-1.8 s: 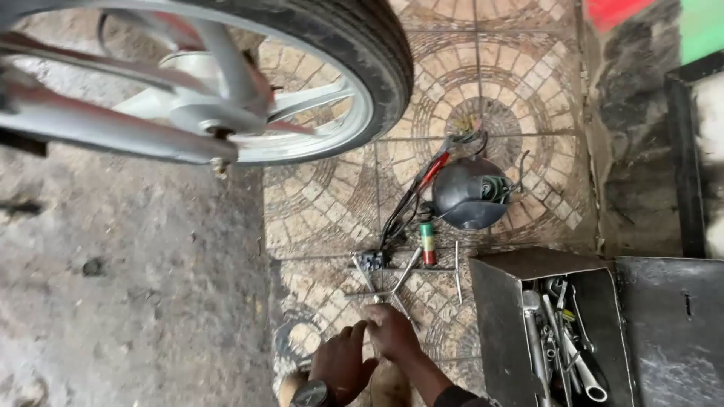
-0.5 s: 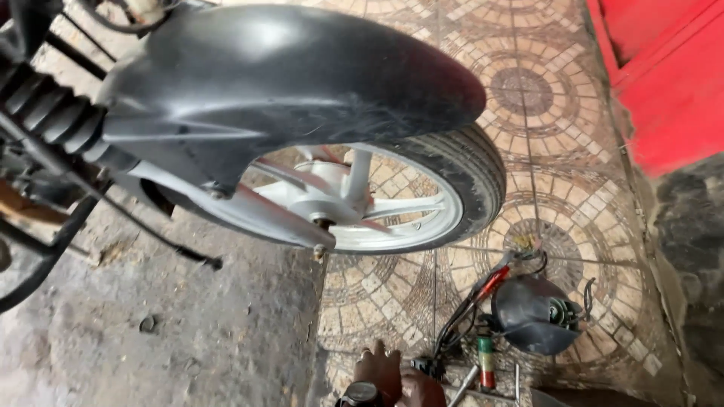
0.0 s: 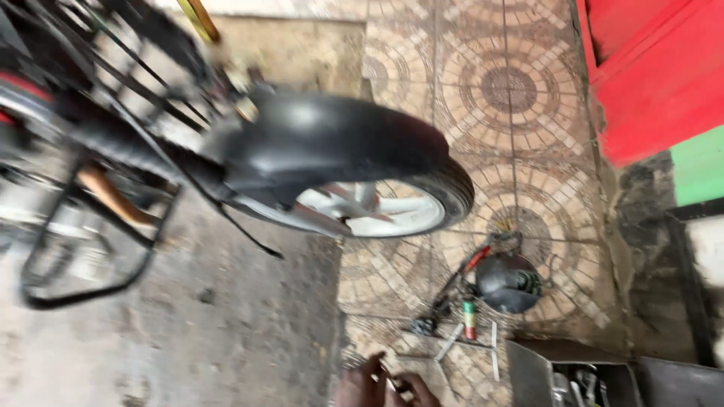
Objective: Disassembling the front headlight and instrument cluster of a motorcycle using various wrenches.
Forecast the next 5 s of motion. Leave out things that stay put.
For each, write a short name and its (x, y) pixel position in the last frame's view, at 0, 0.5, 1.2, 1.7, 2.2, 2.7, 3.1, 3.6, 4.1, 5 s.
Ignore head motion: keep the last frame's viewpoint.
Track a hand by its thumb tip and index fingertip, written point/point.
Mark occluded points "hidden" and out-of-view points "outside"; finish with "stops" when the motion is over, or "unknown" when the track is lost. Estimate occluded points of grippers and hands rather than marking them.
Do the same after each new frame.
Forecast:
silver offset ring wrench: (390, 379) (339, 327) outside outside outside outside outside outside outside outside
left hand: (385, 372)/(386, 350) (320, 369)/(348, 344) outside outside outside outside outside outside outside/(10, 8) unknown

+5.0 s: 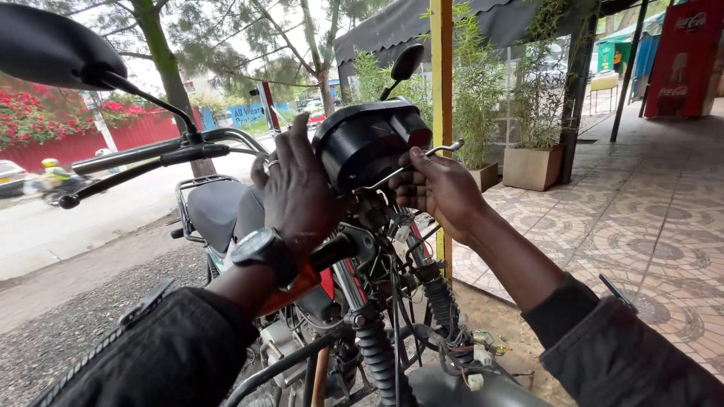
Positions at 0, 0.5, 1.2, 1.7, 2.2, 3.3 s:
left hand: (348, 206)/(305, 119) (367, 198)/(322, 153) (359, 193)/(316, 143) (366, 197)/(323, 133) (364, 198)/(320, 135) (345, 196)/(320, 137)
right hand: (415, 151)/(399, 166) (413, 155)/(399, 167) (416, 165)/(404, 169) (460, 138)/(435, 151) (470, 130)/(452, 143) (435, 123)/(438, 136)

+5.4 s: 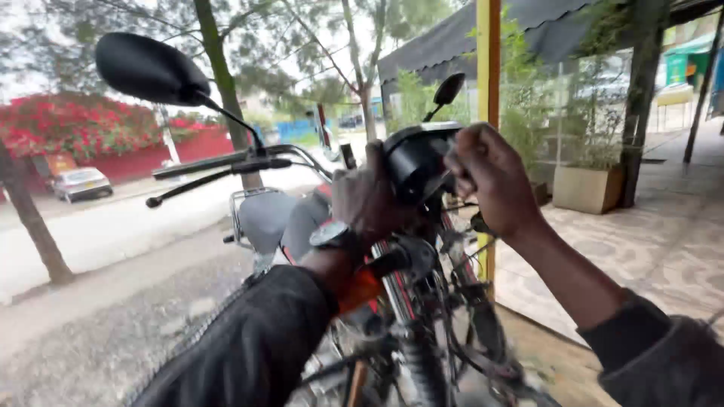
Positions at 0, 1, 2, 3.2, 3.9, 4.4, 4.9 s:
silver offset ring wrench: (443, 172) (435, 169) (410, 176) (421, 170) (435, 171) (425, 169) (437, 173)
left hand: (361, 189)/(350, 136) (394, 203)/(354, 113) (389, 194)/(357, 112) (396, 201)/(356, 116) (391, 201)/(350, 126) (395, 191)/(346, 121) (391, 192)/(343, 120)
right hand: (412, 109)/(403, 106) (450, 151)/(428, 167) (401, 177)/(395, 182) (424, 155)/(410, 172) (455, 156)/(434, 166) (434, 154)/(422, 165) (458, 163)/(441, 169)

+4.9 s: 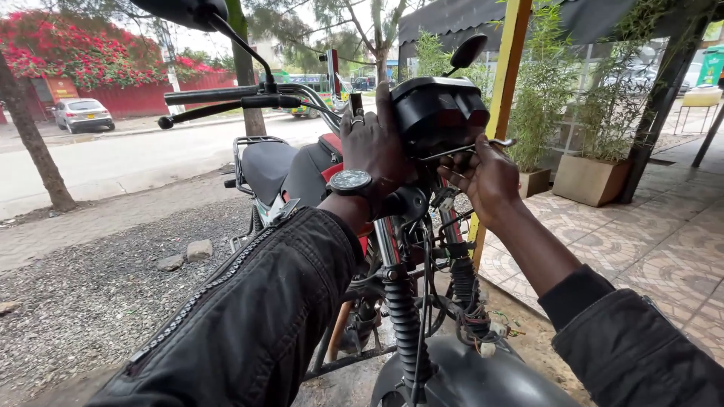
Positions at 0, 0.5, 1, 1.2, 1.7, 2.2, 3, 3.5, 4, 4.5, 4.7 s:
silver offset ring wrench: (464, 148) (458, 125) hidden hidden hidden hidden hidden hidden hidden hidden hidden
left hand: (416, 163)/(378, 86) (418, 154)/(380, 82) (412, 150)/(384, 83) (419, 142)/(389, 82) (412, 153)/(389, 86) (424, 150)/(389, 83) (418, 154)/(389, 86) (412, 139)/(389, 84) stops
right hand: (486, 140)/(468, 145) (452, 129)/(443, 147) (425, 158)/(422, 162) (421, 160)/(420, 165) (415, 160)/(419, 168) (428, 157)/(433, 172) (414, 162)/(419, 166) (417, 162)/(430, 169) (419, 160)/(418, 160) (415, 167)/(418, 173) (417, 159)/(418, 160)

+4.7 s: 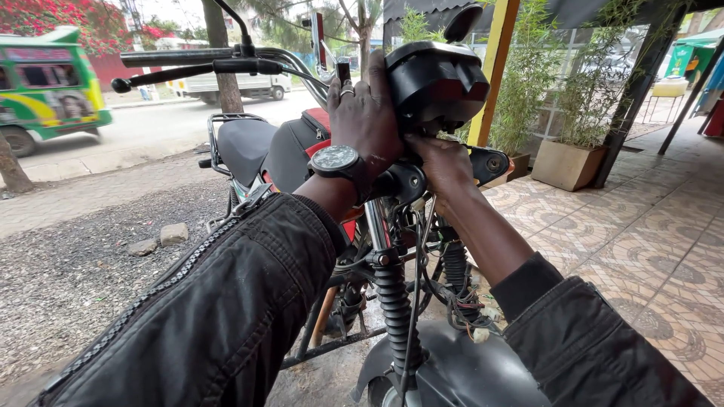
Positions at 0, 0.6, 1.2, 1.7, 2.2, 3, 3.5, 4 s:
silver offset ring wrench: hidden (431, 207) (434, 205) (434, 206) (431, 207) (426, 205) (424, 207) (457, 219)
left hand: (399, 117)/(375, 50) (393, 119)/(374, 51) (393, 115)/(372, 46) (408, 92)/(431, 57) (418, 123)/(438, 128) (414, 125)/(421, 128) (410, 130)/(420, 132) (438, 135)/(435, 130)
right hand: (404, 136)/(404, 137) (406, 149)/(405, 145) (407, 138)/(412, 138) (409, 147)/(414, 138) (403, 145)/(411, 135) (398, 144)/(402, 138) (397, 144)/(404, 144) (432, 146)/(430, 139)

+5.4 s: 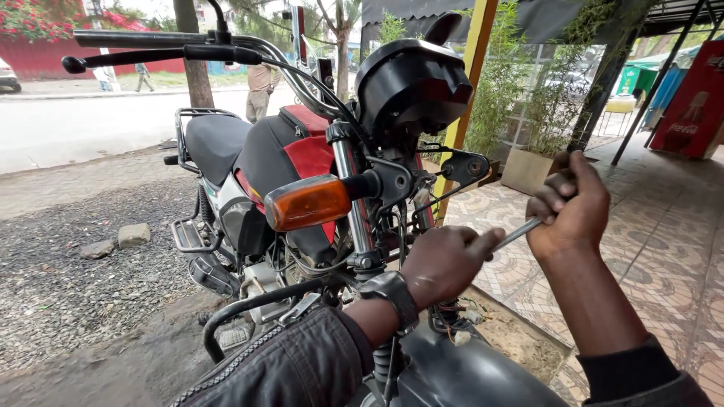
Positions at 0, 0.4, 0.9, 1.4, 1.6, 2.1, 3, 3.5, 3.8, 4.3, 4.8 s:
silver offset ring wrench: (523, 231) (514, 203) (533, 159) (500, 126) (505, 123) (505, 123) (489, 133) (487, 130) (499, 122) (501, 122) (513, 128)
left hand: (501, 228)/(483, 264) (496, 214)/(476, 233) (450, 174)/(458, 179) (463, 156)/(466, 153) (468, 154)/(465, 153) (475, 162)/(469, 160) (474, 164)/(465, 161) (475, 166)/(466, 160) (481, 174)/(474, 170) (470, 175)/(463, 176) (468, 141)/(471, 144)
right hand: (574, 153)/(560, 158) (542, 170)/(513, 175) (577, 133)/(546, 149) (550, 95)/(523, 114) (550, 97)/(525, 114) (545, 103)/(525, 111) (493, 123)/(504, 135) (499, 122)/(513, 132) (511, 126)/(524, 140) (504, 113)/(492, 121) (535, 115)/(516, 124)

